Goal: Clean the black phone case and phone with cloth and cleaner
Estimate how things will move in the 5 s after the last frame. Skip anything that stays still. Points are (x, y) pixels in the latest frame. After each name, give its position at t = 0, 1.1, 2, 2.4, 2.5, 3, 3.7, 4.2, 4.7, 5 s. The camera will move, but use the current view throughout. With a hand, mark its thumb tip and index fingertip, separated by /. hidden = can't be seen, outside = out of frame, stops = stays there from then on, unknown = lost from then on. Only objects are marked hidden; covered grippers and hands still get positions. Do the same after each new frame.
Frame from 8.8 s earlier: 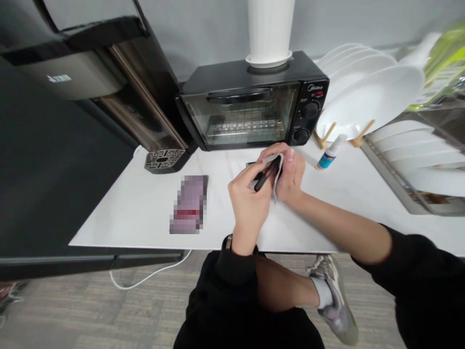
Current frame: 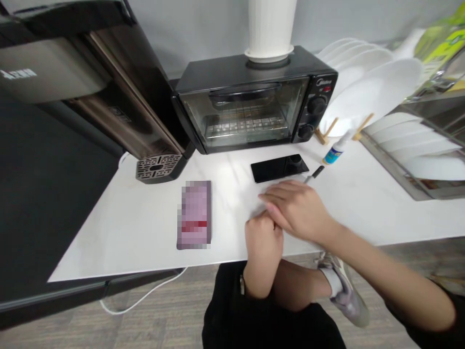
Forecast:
black phone case with white sticker: hidden (299, 194) (295, 201) (293, 201) (293, 198) (297, 195) (301, 196) (300, 194) (293, 200) (298, 195)
small light gray cleaning cloth: (305, 181) (307, 186) (318, 180) (323, 177) (324, 176) (307, 188) (313, 186) (314, 184) stops
right hand: (273, 202)/(267, 197) (268, 206)/(268, 201) (285, 189)/(284, 191) (283, 188)/(281, 190) (275, 199)/(275, 198) (269, 204)/(276, 208) (275, 201)/(276, 206) (276, 201)/(277, 206) (286, 184)/(286, 194) (272, 199)/(277, 205)

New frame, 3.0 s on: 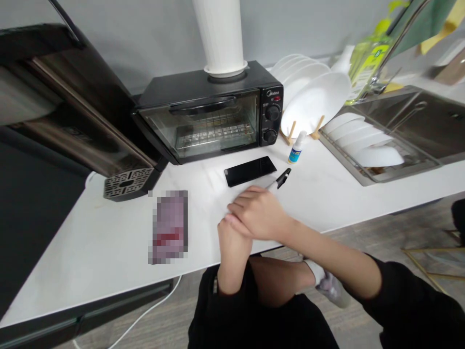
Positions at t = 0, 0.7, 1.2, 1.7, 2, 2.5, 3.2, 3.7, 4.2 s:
black phone case with white sticker: (267, 194) (270, 194) (269, 193) (263, 199) (268, 193) (261, 199) (260, 206) (263, 202) (268, 197)
small light gray cleaning cloth: (271, 186) (276, 184) (275, 182) (276, 181) (276, 181) (269, 194) (261, 212) (272, 201) (278, 179)
left hand: (243, 217)/(249, 216) (245, 216)/(251, 216) (243, 218)/(252, 216) (249, 212)/(254, 209) (245, 215)/(251, 218) (249, 211)/(254, 210) (248, 215)/(256, 213) (248, 216)/(257, 211) (246, 216)/(255, 215)
right hand: (237, 207)/(247, 209) (242, 203)/(246, 207) (243, 203)/(248, 206) (250, 185)/(255, 194) (240, 201)/(248, 206) (244, 191)/(255, 197) (248, 193)/(258, 200) (254, 187)/(257, 194) (248, 194)/(249, 198)

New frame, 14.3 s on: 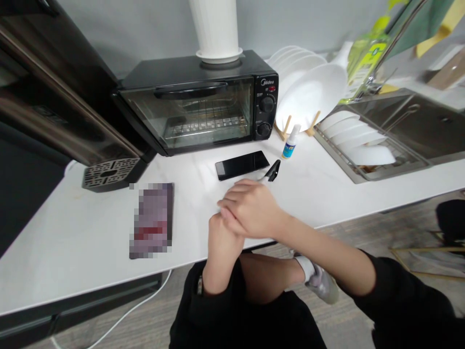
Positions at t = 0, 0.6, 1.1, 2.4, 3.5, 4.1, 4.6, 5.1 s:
black phone case with white sticker: (262, 187) (253, 203) (264, 189) (266, 197) (262, 198) (266, 190) (266, 191) (264, 199)
small light gray cleaning cloth: (263, 180) (257, 198) (262, 184) (277, 193) (270, 194) (261, 185) (269, 178) (297, 183)
left hand: (240, 210)/(246, 218) (245, 209)/(250, 212) (243, 212)/(248, 218) (250, 209)/(259, 203) (250, 209)/(257, 207) (246, 209)/(251, 217) (246, 212)/(251, 217) (261, 227)/(260, 200)
right hand: (234, 193)/(237, 197) (244, 182)/(252, 191) (232, 198)/(239, 202) (259, 178)/(257, 186) (259, 179)/(256, 187) (238, 203)/(238, 203) (239, 222)/(231, 203) (309, 185)/(283, 180)

